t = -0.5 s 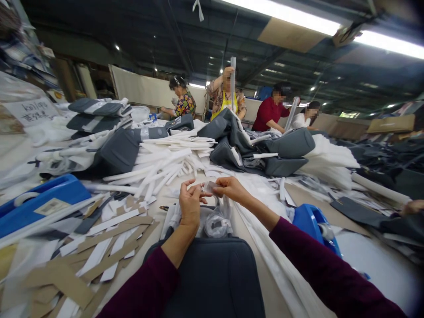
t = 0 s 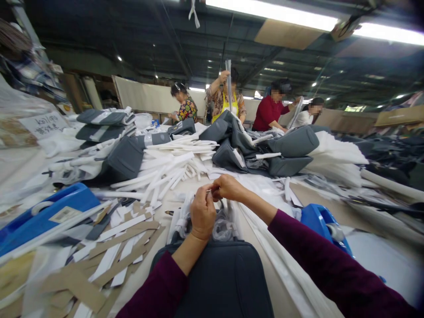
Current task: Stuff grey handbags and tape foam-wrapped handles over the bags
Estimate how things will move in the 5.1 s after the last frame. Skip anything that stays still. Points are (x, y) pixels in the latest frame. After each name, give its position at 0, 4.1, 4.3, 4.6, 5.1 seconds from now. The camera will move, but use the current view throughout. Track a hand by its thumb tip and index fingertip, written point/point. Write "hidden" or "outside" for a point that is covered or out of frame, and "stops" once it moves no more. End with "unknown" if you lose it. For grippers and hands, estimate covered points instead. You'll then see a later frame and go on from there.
grey handbag with wrapped handles: (212, 272) (209, 273) (209, 276) (208, 286) (208, 286)
thin white foam strip: hidden hidden hidden (275, 263) (282, 285)
left hand: (210, 196)/(214, 187) (216, 205)/(220, 204) (217, 202)/(222, 195) (243, 222)/(238, 193) (224, 204)/(231, 197)

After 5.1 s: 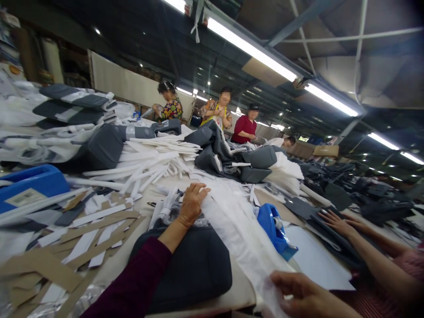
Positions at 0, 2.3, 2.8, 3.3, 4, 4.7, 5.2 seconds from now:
grey handbag with wrapped handles: (185, 260) (189, 245) (188, 246) (189, 256) (195, 250) (184, 253) (181, 263)
thin white foam strip: (240, 247) (203, 199) (202, 198) (199, 189) (193, 182) (180, 217) (180, 221)
left hand: (204, 196)/(210, 190) (182, 193)/(187, 193) (180, 197)/(184, 197) (181, 190)/(187, 188) (182, 179)/(185, 180) (185, 205)/(194, 202) (175, 207)/(188, 202)

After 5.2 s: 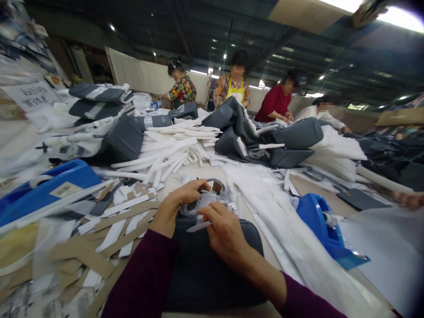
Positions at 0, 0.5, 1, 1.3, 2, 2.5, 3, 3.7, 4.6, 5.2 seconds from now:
grey handbag with wrapped handles: (207, 261) (210, 262) (214, 248) (216, 251) (218, 253) (205, 262) (208, 263) (206, 260) (211, 265) (215, 266)
thin white foam strip: (202, 215) (201, 227) (201, 238) (202, 241) (205, 245) (206, 240) (208, 250) stops
left hand: (196, 198)/(210, 193) (200, 199)/(209, 195) (201, 199)/(210, 196) (208, 200)/(212, 198) (210, 205)/(213, 203) (210, 206)/(215, 206) (194, 276)/(213, 261) (196, 272)/(211, 257) (204, 275)/(220, 260) (203, 281)/(221, 265)
right hand: (212, 222)/(198, 218) (197, 234)/(195, 241) (193, 261)/(194, 268) (194, 263)/(197, 272) (200, 273)/(194, 273) (203, 293)/(190, 276) outside (228, 260)/(233, 234) (242, 262)/(244, 237) outside

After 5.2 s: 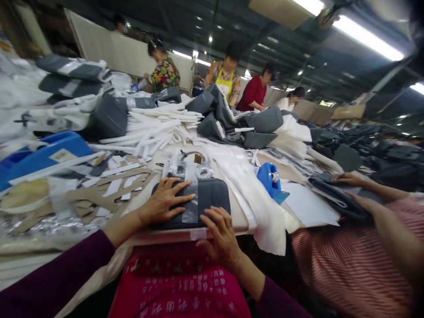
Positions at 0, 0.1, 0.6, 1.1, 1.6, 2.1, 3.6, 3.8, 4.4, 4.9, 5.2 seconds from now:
thin white foam strip: (191, 200) (191, 200) (191, 199) (191, 195) (191, 195) (191, 194) (192, 196) (193, 196) (192, 198) (191, 200) (191, 186)
left hand: (184, 208)/(196, 197) (184, 208)/(195, 197) (185, 215)/(197, 203) (186, 218)/(198, 204) (177, 229)/(189, 220) (177, 230)/(191, 221) (176, 231)/(193, 224) (176, 232)/(193, 224) unknown
right hand: (201, 237)/(202, 216) (202, 243)/(197, 229) (190, 236)/(187, 239) (188, 228)/(183, 235) (191, 215)/(191, 220) (191, 213)/(192, 212) (280, 179)/(283, 179) (290, 186)/(292, 185) unknown

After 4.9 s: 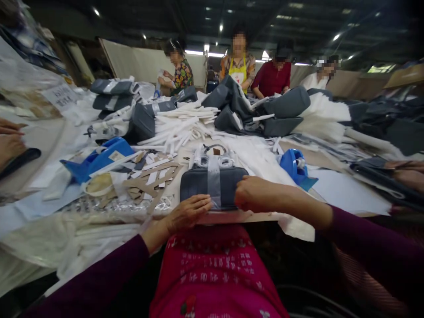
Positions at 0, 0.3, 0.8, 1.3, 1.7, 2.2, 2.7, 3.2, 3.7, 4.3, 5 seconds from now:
grey handbag with wrapped handles: (214, 185) (215, 182) (215, 183) (216, 186) (216, 184) (214, 187) (216, 189) (214, 188) (214, 190) (219, 186) (239, 175)
thin white foam strip: (214, 184) (214, 171) (213, 171) (215, 187) stops
left hand: (203, 212)/(215, 208) (204, 212)/(213, 206) (205, 213)/(216, 206) (206, 213)/(217, 205) (195, 194)/(200, 182) (190, 181)/(187, 173) (196, 178)/(200, 165) (201, 168)/(209, 167) (201, 166)/(208, 163) (211, 157)/(221, 155) (252, 161)/(251, 170)
right hand: (252, 204)/(252, 211) (212, 193)/(213, 197) (205, 192)/(206, 193) (215, 166)/(215, 162) (238, 169)/(243, 163) (241, 175)/(241, 170) (241, 178)/(245, 164) (216, 177)/(213, 170) (213, 179)/(210, 170) (242, 174)/(245, 160) (257, 184)/(255, 176)

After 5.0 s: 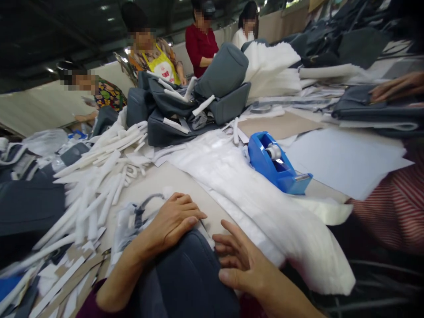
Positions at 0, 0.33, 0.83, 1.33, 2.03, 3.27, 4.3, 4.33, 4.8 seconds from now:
grey handbag with wrapped handles: (182, 274) (198, 263) (198, 255) (196, 254) (196, 263) (189, 273) (161, 265) (159, 265) (152, 253)
left hand: (199, 217)/(209, 222) (207, 228)/(210, 226) (208, 226)/(208, 226) (211, 226)/(217, 223) (203, 242)/(205, 236) (201, 236)/(219, 224) (204, 245)/(193, 246) (204, 245)/(193, 246) unknown
right hand: (223, 270)/(223, 223) (238, 259)/(230, 229) (228, 255)/(218, 239) (216, 272)/(194, 264) (217, 258)/(206, 265) (208, 245)/(211, 223) unknown

